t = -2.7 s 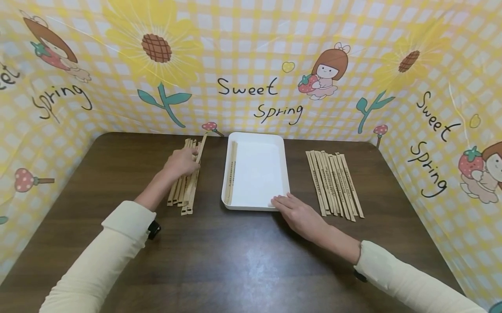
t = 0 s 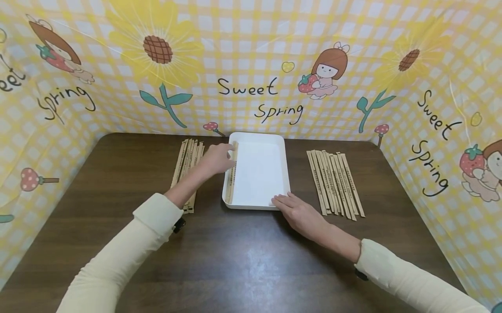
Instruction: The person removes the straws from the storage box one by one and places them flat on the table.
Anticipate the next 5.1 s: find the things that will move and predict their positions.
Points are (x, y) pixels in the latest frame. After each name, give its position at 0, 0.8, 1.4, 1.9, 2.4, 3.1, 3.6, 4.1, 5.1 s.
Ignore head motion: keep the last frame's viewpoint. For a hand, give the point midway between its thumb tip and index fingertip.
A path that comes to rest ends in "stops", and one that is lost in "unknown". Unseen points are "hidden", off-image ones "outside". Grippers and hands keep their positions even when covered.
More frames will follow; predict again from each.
paper-wrapped straw: (233, 173) (234, 173) (240, 174) (243, 174) (244, 174) (237, 165) (220, 165) (193, 166) (179, 172)
left hand: (225, 155) (237, 165) (236, 174) (236, 177) (237, 176) (232, 167) (215, 161) (191, 166) (177, 170)

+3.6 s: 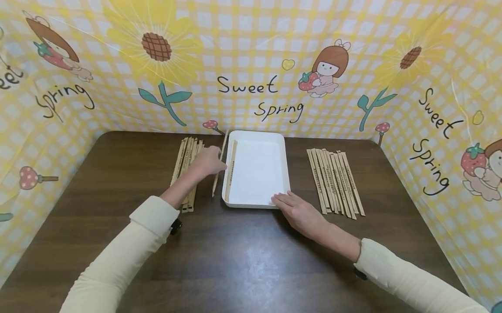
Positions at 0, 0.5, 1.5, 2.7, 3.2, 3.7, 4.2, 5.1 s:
paper-wrapped straw: (220, 163) (193, 165) (179, 170) hidden hidden hidden hidden hidden
paper-wrapped straw: (231, 170) (231, 170) (231, 170) (231, 170) (231, 170) (231, 170) (236, 172) (242, 172)
left hand: (214, 160) (191, 165) (176, 169) (215, 154) (231, 159) (235, 167) (236, 168) (236, 171)

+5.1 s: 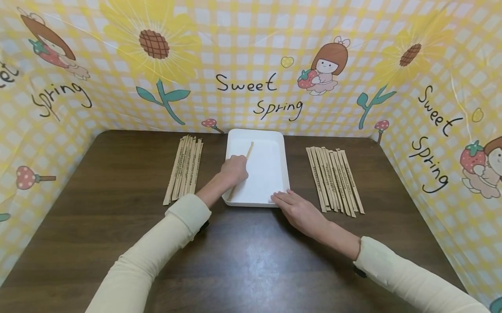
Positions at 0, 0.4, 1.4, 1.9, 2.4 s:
paper-wrapped straw: (241, 170) (236, 164) (202, 166) (199, 169) (200, 169)
left hand: (235, 170) (231, 165) (196, 166) (193, 168) (193, 169)

